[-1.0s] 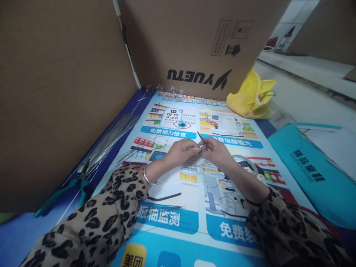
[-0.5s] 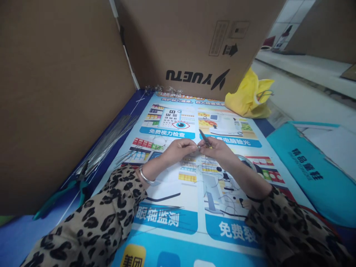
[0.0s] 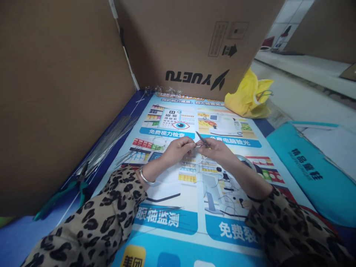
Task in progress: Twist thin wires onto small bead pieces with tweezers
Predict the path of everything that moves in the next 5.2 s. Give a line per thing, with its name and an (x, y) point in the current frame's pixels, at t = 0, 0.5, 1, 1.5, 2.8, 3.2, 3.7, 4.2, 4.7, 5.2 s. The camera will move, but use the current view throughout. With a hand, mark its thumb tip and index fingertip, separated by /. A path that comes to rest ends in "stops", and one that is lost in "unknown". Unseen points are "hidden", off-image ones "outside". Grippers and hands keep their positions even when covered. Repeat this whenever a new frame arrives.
yellow-handled needle-nose pliers: (204, 141) (210, 146) (209, 149) (209, 149) (208, 147) (203, 150) (202, 151) (202, 152) (202, 153) (204, 150)
small bead piece with twisted wires: (196, 145) (195, 145) (196, 148) (195, 149) (193, 147) (192, 151) stops
left hand: (196, 145)/(194, 149) (193, 145)/(192, 149) (194, 148)/(194, 150) (191, 151)/(193, 149) stops
right hand: (199, 149)/(197, 146) (212, 148)/(213, 147) (213, 150)/(212, 151) (211, 151)/(210, 151) (209, 148)/(208, 147) (209, 150)/(210, 151) (210, 149)/(210, 152) (209, 151)/(210, 153) (210, 152)/(211, 154) (212, 149)/(213, 152)

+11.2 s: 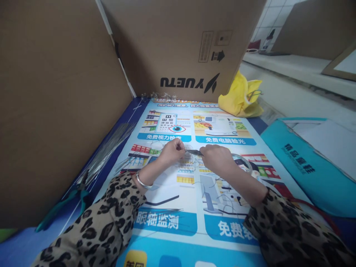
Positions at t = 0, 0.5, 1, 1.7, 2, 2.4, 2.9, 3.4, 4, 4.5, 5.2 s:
small bead piece with twisted wires: (186, 151) (185, 149) (183, 154) (184, 155) (185, 155) (185, 155) (188, 153) (186, 154) (185, 157) (191, 157) (185, 156)
left hand: (184, 152)/(183, 150) (183, 151)/(183, 150) (179, 153)/(179, 156) (180, 152)/(179, 156) (182, 154)/(184, 155) (183, 155)/(186, 156) (185, 154)/(186, 155) (172, 153)/(183, 153) (174, 165)/(182, 151) (185, 161)/(190, 159) (180, 155)/(180, 158)
right hand: (206, 155)/(204, 155) (204, 151)/(205, 151) (194, 156)/(197, 159) (191, 158)/(188, 156) (190, 158)/(187, 156) (192, 159)/(188, 157) (196, 156)/(193, 154) (195, 154)/(194, 152) (194, 155)/(193, 153) (196, 154)/(193, 152) (192, 155)/(192, 155)

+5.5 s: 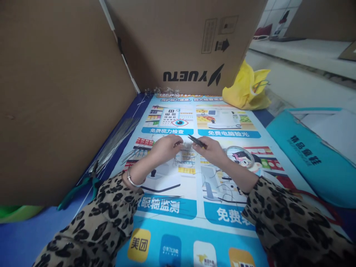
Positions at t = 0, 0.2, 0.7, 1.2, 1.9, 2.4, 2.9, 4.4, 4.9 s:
yellow-handled needle-nose pliers: (199, 142) (201, 140) (195, 146) (203, 140) (205, 139) (205, 135) (206, 136) outside (325, 86)
small bead piece with twisted wires: (187, 146) (189, 145) (183, 148) (185, 148) (187, 144) (188, 127) (181, 122) hidden hidden
left hand: (182, 145)/(183, 145) (184, 145)/(186, 146) (177, 146)/(176, 147) (181, 142)/(183, 147) (184, 148)/(183, 151) (185, 131)/(184, 134) (179, 124)/(180, 125) (222, 170)/(218, 169) (213, 159)/(211, 160)
right hand: (195, 146)/(193, 145) (196, 145)/(194, 144) (192, 150)/(192, 150) (196, 144)/(197, 145) (199, 145)/(198, 143) (201, 143)/(199, 141) (200, 142)/(199, 141) (325, 82)/(335, 80) (272, 101)/(272, 102)

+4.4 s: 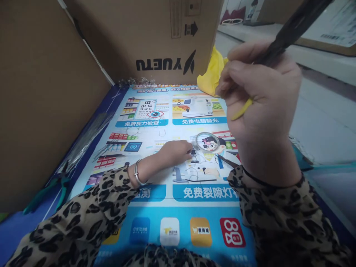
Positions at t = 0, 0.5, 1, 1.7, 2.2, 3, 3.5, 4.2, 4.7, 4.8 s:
yellow-handled needle-nose pliers: (281, 45) (232, 69) (170, 120) (170, 128) (169, 129) (171, 126) (173, 126) (165, 130) (169, 126) (171, 124)
bunch of thin bent wires: hidden (184, 143) (160, 133) (160, 138) (161, 138) (167, 140) (167, 138) (158, 141) (160, 138) (160, 135)
left hand: (190, 155)/(188, 155) (181, 146)/(180, 147) (158, 135)/(158, 136) (159, 135)/(159, 139) (160, 135)/(159, 139) (165, 146)/(164, 149) (166, 158)/(165, 159) (158, 138)/(155, 142) (159, 135)/(158, 143) (155, 131)/(157, 138)
right hand: (232, 65)/(234, 62) (201, 86)/(200, 86) (162, 132)/(164, 134) (161, 137)/(164, 138) (161, 139)/(165, 139) (167, 137)/(169, 137) (167, 135)/(169, 136) (160, 140)/(160, 137) (160, 135)/(164, 136) (161, 134)/(165, 136)

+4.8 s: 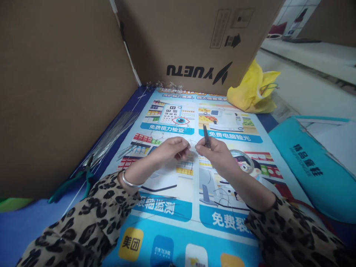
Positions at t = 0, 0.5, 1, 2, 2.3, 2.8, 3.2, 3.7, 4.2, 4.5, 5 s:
yellow-handled needle-nose pliers: (207, 138) (203, 140) (203, 142) (239, 119) (257, 121) (270, 118) (232, 133) (206, 148) (203, 148) (203, 148) (217, 136)
bunch of thin bent wires: (193, 148) (191, 149) (191, 152) (222, 130) (237, 131) (247, 132) (224, 144) (199, 157) (193, 157) (192, 157) (205, 147)
left hand: (190, 143)/(189, 150) (190, 148)/(187, 150) (192, 149)/(187, 151) (184, 158)/(183, 161) (189, 160)/(187, 162) (223, 201)/(219, 200) (213, 178)/(211, 179) (192, 157)/(193, 159) (193, 155)/(189, 157) (194, 155)/(189, 157) (181, 155)/(182, 157)
right hand: (196, 147)/(198, 149) (194, 149)/(197, 150) (193, 150)/(197, 151) (226, 132)/(226, 134) (242, 134)/(243, 136) (250, 134)/(252, 134) (226, 146)/(230, 149) (202, 159)/(203, 160) (194, 158)/(197, 158) (193, 158)/(196, 158) (207, 146)/(208, 148)

